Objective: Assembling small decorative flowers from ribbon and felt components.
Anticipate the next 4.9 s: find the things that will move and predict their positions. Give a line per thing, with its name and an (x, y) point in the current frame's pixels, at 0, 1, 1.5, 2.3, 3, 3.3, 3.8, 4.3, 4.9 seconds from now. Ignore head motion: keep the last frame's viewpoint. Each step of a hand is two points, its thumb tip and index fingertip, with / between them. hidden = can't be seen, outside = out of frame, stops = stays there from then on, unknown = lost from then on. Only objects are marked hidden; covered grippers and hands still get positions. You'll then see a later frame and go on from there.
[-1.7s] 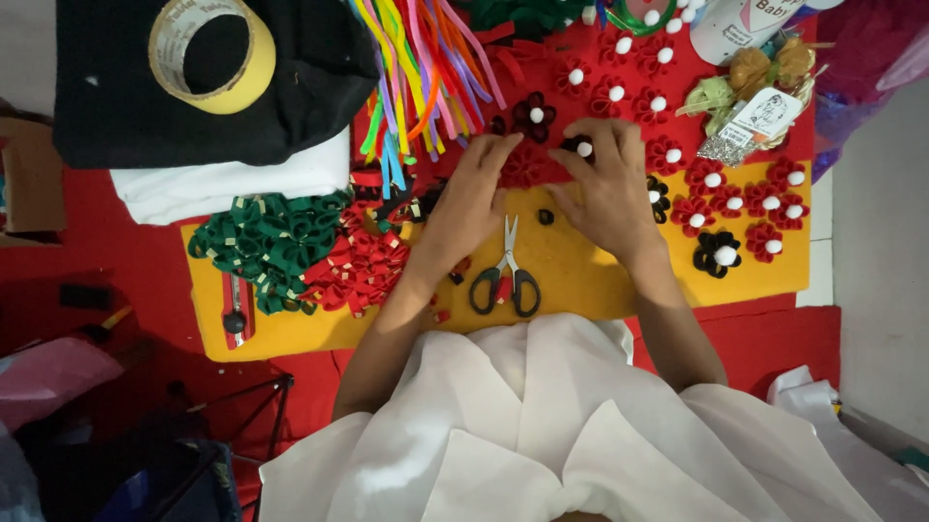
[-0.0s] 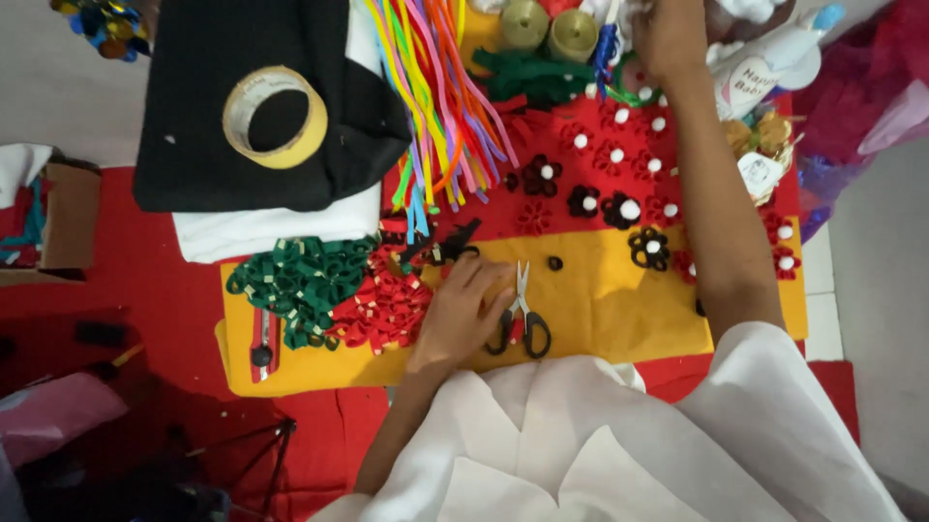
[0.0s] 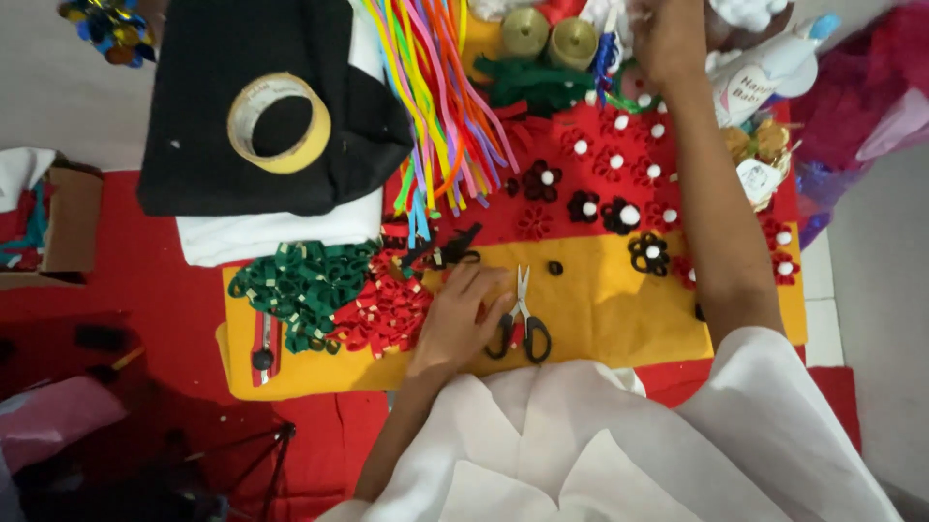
small black felt loop: (555, 268) (555, 268) (555, 268) (527, 267) (493, 279) stops
left hand: (508, 294)/(509, 274) (508, 293)/(511, 273) (500, 285)/(503, 267) (489, 272)/(496, 257) (488, 276)/(492, 257) (508, 257)/(510, 221) (519, 235)/(535, 197) (524, 239)/(541, 200) (523, 241)/(537, 209)
right hand: (646, 23)/(634, 10) (550, 223)/(545, 212) (547, 215)/(543, 213) (534, 267)/(525, 243) (538, 238)/(531, 205) (565, 246)/(563, 213) (549, 241)/(554, 207) (549, 244)/(553, 213) (552, 250)/(555, 218)

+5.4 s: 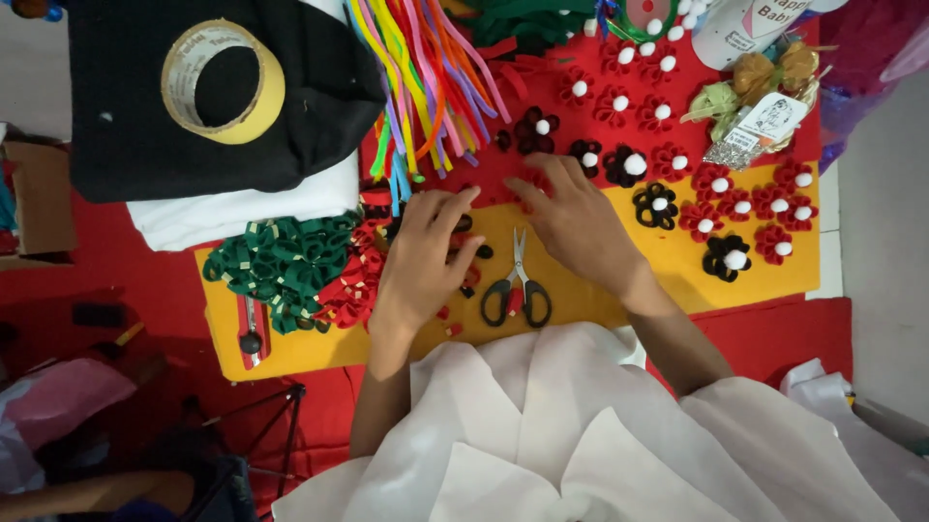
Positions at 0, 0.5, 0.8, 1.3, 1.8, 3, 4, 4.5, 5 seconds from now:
red felt flower: (534, 186) (537, 188) (602, 227) (665, 257) stops
white pom-pom: (564, 207) (592, 219) (609, 227) (675, 263) stops
red felt petal loop: hidden hidden hidden hidden hidden hidden (468, 249) (479, 237) (526, 207)
left hand: (479, 231)/(479, 189) (468, 248)/(467, 208) (469, 251)/(467, 210) (474, 260)/(467, 214) (466, 267)/(455, 219) (473, 273)/(456, 254) (468, 250)/(485, 232) (470, 238)/(490, 223) (436, 252)/(435, 246)
right hand: (536, 215)/(513, 185) (535, 213)/(524, 199) (596, 241)/(585, 213) (657, 275)/(658, 235) (682, 262)/(675, 255) (533, 302)/(521, 284) (501, 250)/(493, 243) (491, 233)/(484, 219) (527, 202)/(533, 205)

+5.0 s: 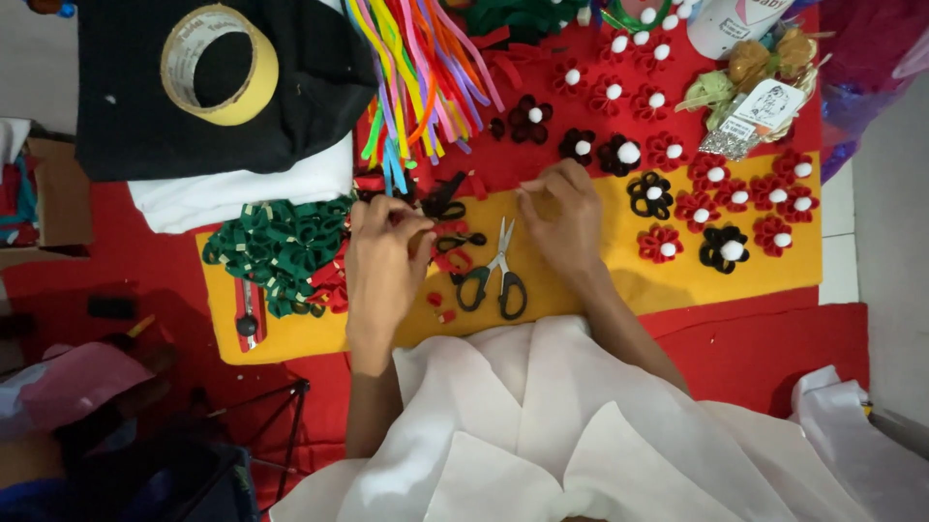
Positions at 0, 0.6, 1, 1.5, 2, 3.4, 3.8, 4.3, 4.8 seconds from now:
red felt petal loop: hidden hidden hidden hidden hidden (497, 226) (502, 228) (508, 222) (517, 219)
left hand: (428, 233)/(427, 227) (440, 229)/(440, 228) (465, 221)/(460, 225) (451, 219)/(447, 212) (449, 224)/(443, 213) (493, 216)/(500, 210) (497, 217)/(502, 209) (499, 219)/(507, 198) (503, 222)/(509, 197)
right hand: (520, 186)/(525, 188) (546, 206)/(543, 198) (490, 223)/(485, 217) (542, 176)/(546, 181) (530, 187)/(533, 189) (514, 228)/(517, 216) (513, 223)/(515, 217) (519, 219)/(519, 210) (525, 216)/(527, 214)

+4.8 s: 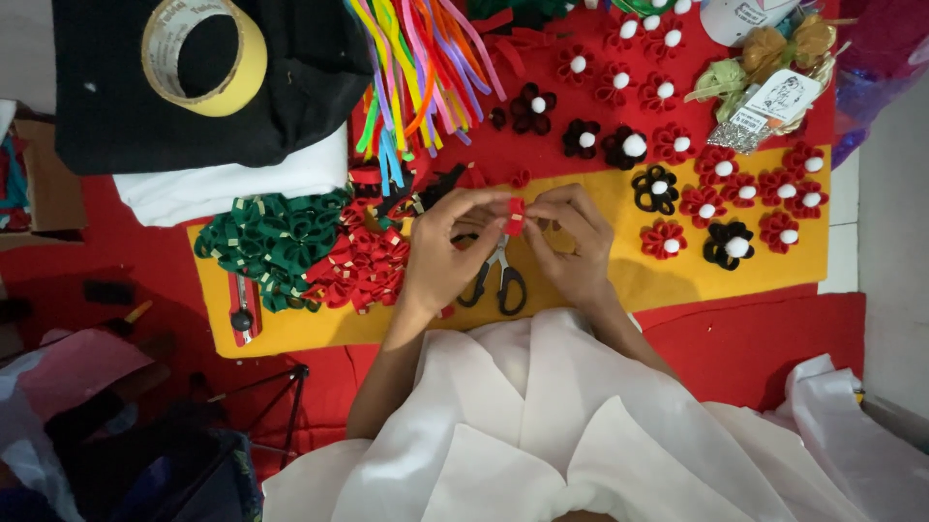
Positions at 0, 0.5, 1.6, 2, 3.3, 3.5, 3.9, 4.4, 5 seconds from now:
red felt petal loop: (515, 216) (512, 211) (510, 203) (511, 183) hidden hidden hidden hidden hidden
left hand: (501, 220)/(507, 195) (513, 227)/(514, 204) (506, 205)/(514, 194) (507, 191)/(505, 177) (503, 171)/(505, 153) (503, 173)/(504, 146) (499, 171)/(503, 167) (497, 177)/(491, 133) (494, 189)/(484, 140)
right hand: (523, 213)/(526, 211) (520, 215)/(522, 214) (535, 188)/(543, 193) (533, 190)/(539, 191) (525, 173)/(522, 153) stops

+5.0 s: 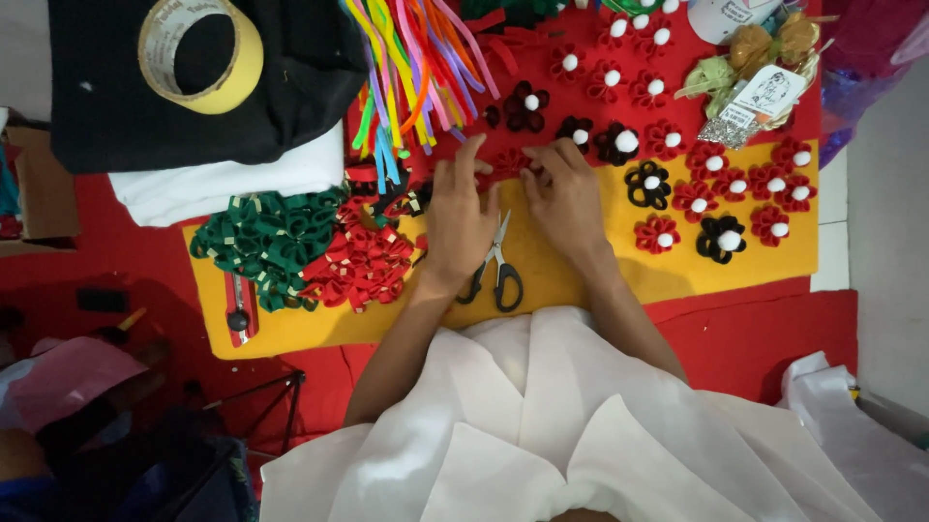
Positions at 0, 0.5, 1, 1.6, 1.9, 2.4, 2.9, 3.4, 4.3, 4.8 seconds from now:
red felt petal loop: hidden hidden hidden hidden (353, 211) (397, 215) (489, 213) (508, 180) (511, 165) hidden
left hand: (492, 185)/(481, 135) (500, 176)/(497, 146) (488, 182)/(487, 156) (353, 216)/(341, 202) (349, 210)/(347, 209) (388, 221)/(391, 217) (478, 208)/(477, 205) (495, 180)/(497, 183) (502, 170)/(500, 171) (496, 178)/(504, 140)
right hand: (527, 168)/(523, 152) (523, 170)/(519, 145) (537, 178)/(530, 149) (538, 205)/(529, 198) (539, 209)/(529, 203) (535, 210)/(529, 204) (505, 206)/(499, 202) (523, 175)/(516, 173) (533, 171)/(530, 147) (528, 167)/(522, 143)

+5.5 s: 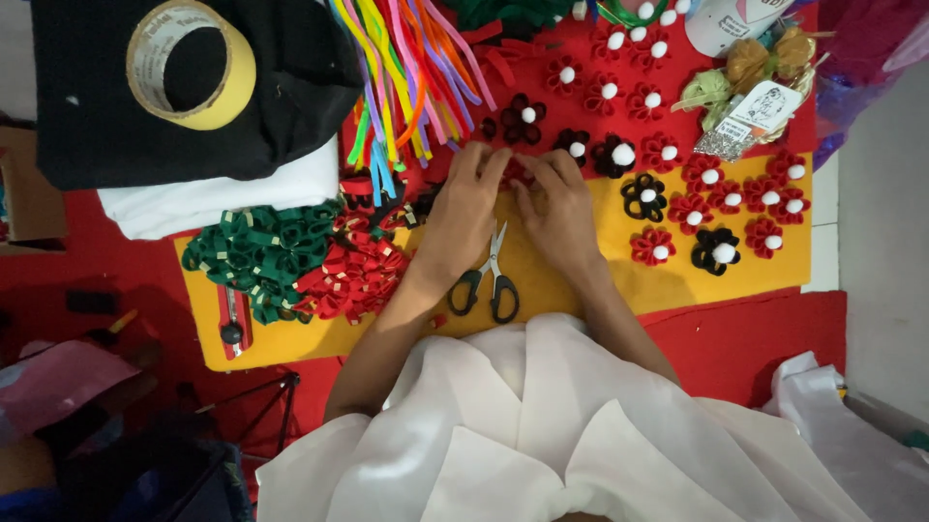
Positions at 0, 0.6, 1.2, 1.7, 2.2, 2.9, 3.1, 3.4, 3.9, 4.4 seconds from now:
red felt petal loop: hidden hidden hidden (367, 235) (457, 255) (483, 242) (502, 236) (514, 227) (530, 204) (521, 217)
left hand: (489, 194)/(509, 154) (500, 174)/(498, 159) (388, 240)/(401, 215) (369, 242)/(369, 222) (458, 261)/(454, 241) (483, 249)/(478, 231) (489, 247)/(485, 235) (509, 232)/(508, 216) (490, 240)/(484, 224) (509, 210)/(515, 209)
right hand: (515, 180)/(518, 160) (517, 181)/(519, 160) (532, 190)/(531, 166) (546, 220)/(547, 200) (471, 256)/(459, 243) (486, 248)/(484, 233) (503, 235)/(504, 228) (513, 224)/(517, 217) (536, 202)/(541, 197) (518, 227)/(528, 211)

